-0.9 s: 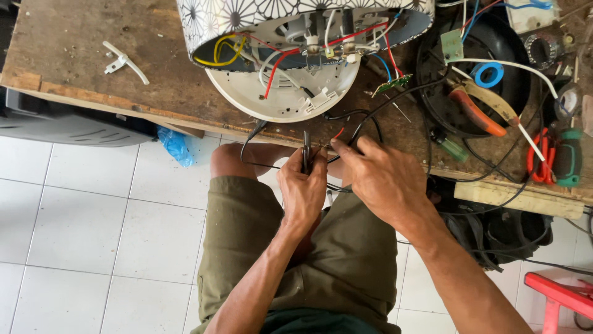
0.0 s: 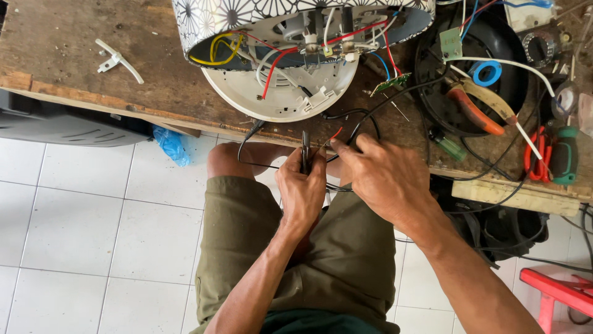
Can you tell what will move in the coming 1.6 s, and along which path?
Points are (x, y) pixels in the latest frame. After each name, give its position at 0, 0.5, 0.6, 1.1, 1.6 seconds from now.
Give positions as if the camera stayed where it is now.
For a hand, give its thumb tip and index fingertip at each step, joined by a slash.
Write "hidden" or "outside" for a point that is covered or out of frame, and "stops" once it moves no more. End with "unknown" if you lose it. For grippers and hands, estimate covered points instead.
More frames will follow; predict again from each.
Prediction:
right hand: (363, 167)/(338, 148) (348, 160)/(339, 154) (344, 159)/(337, 150) (347, 168)/(340, 159) (340, 145)/(328, 139)

